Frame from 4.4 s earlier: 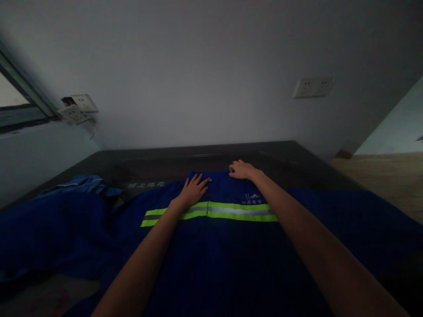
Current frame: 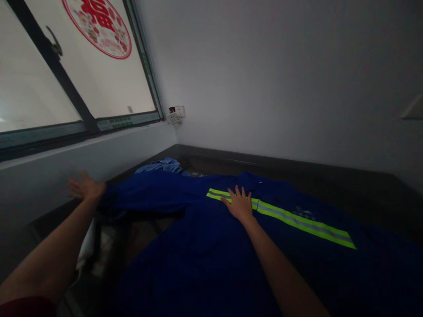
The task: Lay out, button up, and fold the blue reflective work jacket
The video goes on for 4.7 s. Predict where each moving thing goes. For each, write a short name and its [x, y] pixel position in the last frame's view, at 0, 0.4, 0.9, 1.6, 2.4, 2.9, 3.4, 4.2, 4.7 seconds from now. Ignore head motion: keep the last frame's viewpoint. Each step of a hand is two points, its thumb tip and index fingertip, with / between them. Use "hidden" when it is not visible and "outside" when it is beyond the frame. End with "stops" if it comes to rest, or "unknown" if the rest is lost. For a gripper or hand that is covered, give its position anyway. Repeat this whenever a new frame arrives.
blue reflective work jacket: [237, 247] [242, 246] [243, 248] [253, 249] [258, 257] [256, 258] [254, 254] [262, 235] [268, 243]
left hand: [111, 176]/[102, 169] [200, 189]/[202, 181] [202, 192]/[204, 185] [294, 220]/[293, 208] [299, 224]/[297, 208] [299, 223]/[296, 208] unknown
right hand: [222, 197]/[230, 189] [222, 197]/[229, 189] [224, 196]/[228, 188] outside/[408, 229] outside outside outside [366, 235]/[369, 225] [403, 263]/[390, 249]

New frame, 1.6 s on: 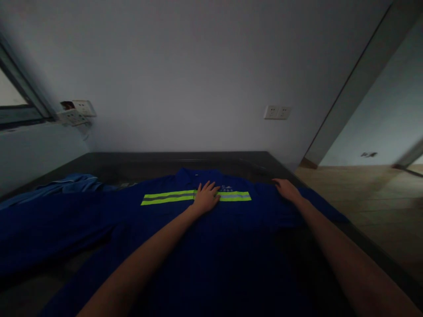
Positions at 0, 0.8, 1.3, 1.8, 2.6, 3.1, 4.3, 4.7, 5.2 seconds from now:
blue reflective work jacket: [196, 233] [201, 238] [199, 239] [198, 238] [202, 218] [204, 222] [192, 263] [191, 277] [189, 305]
right hand: [275, 185]/[271, 179] [318, 198]/[322, 198] [357, 207]/[353, 202] [342, 219]/[338, 216] [256, 190]/[258, 184] [266, 198]/[263, 193] unknown

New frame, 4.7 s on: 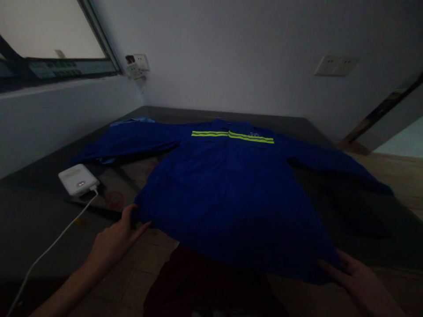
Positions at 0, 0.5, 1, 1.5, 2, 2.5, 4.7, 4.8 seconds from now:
blue reflective work jacket: [226, 171] [228, 171] [231, 171] [230, 169] [236, 171] [226, 169] [224, 183] [224, 183]
left hand: [148, 222]/[137, 210] [122, 213]/[131, 200] [142, 215]/[144, 212] [218, 244]/[236, 237] [206, 255]/[227, 247] [171, 171]/[169, 169] [163, 223]/[184, 209] [181, 201]/[196, 191]
right hand: [315, 257]/[309, 249] [343, 241]/[339, 234] [354, 246]/[361, 241] [257, 250]/[243, 240] [327, 230]/[300, 212] [270, 241]/[255, 227] [340, 258]/[343, 260] [330, 230]/[329, 234]

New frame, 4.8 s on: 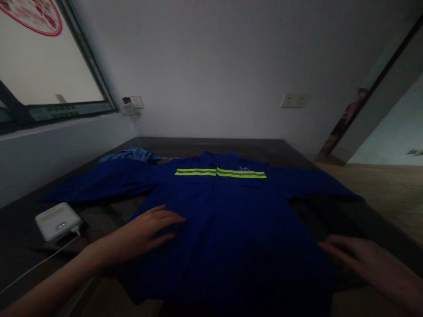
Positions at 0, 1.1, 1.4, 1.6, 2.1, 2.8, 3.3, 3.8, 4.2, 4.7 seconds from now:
left hand: [172, 233]/[188, 220] [213, 183]/[217, 181] [216, 188]/[221, 181] [215, 187]/[220, 181] [212, 185]/[218, 179] [219, 185]/[218, 183] [220, 183]/[220, 183] stops
right hand: [318, 247]/[319, 251] [224, 183]/[223, 180] [221, 178]/[221, 183] [218, 183]/[221, 183] [225, 184]/[223, 180] [223, 182]/[222, 180] [225, 181]/[224, 180] [224, 181]/[222, 179] stops

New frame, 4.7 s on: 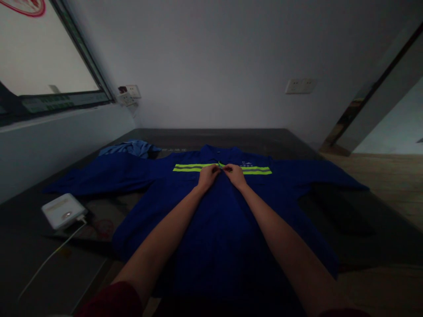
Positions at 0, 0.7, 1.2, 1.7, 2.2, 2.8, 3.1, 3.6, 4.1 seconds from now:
right hand: [225, 171]/[221, 169] [222, 173]/[221, 172] [221, 171]/[219, 171] [222, 170]/[222, 171] [223, 171]/[221, 171] [222, 172]/[221, 172] [222, 173]/[221, 175] [224, 177]/[220, 176] [229, 170]/[229, 165]

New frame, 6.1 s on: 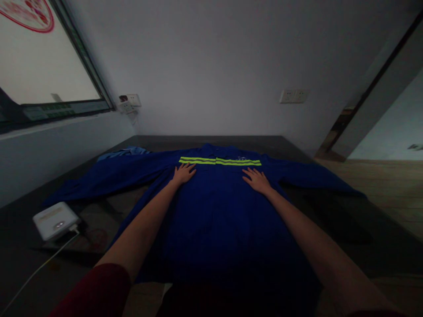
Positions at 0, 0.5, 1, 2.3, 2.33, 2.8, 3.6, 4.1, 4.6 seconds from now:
left hand: [196, 170]/[195, 164] [199, 170]/[203, 168] [211, 179]/[215, 176] [217, 178]/[218, 178] [217, 178]/[218, 178] [214, 179]/[216, 178] [217, 177]/[215, 175] [216, 180]/[215, 178] [214, 181]/[215, 178]
right hand: [243, 177]/[243, 170] [238, 171]/[237, 168] [219, 181]/[220, 177] [221, 178]/[218, 176] stops

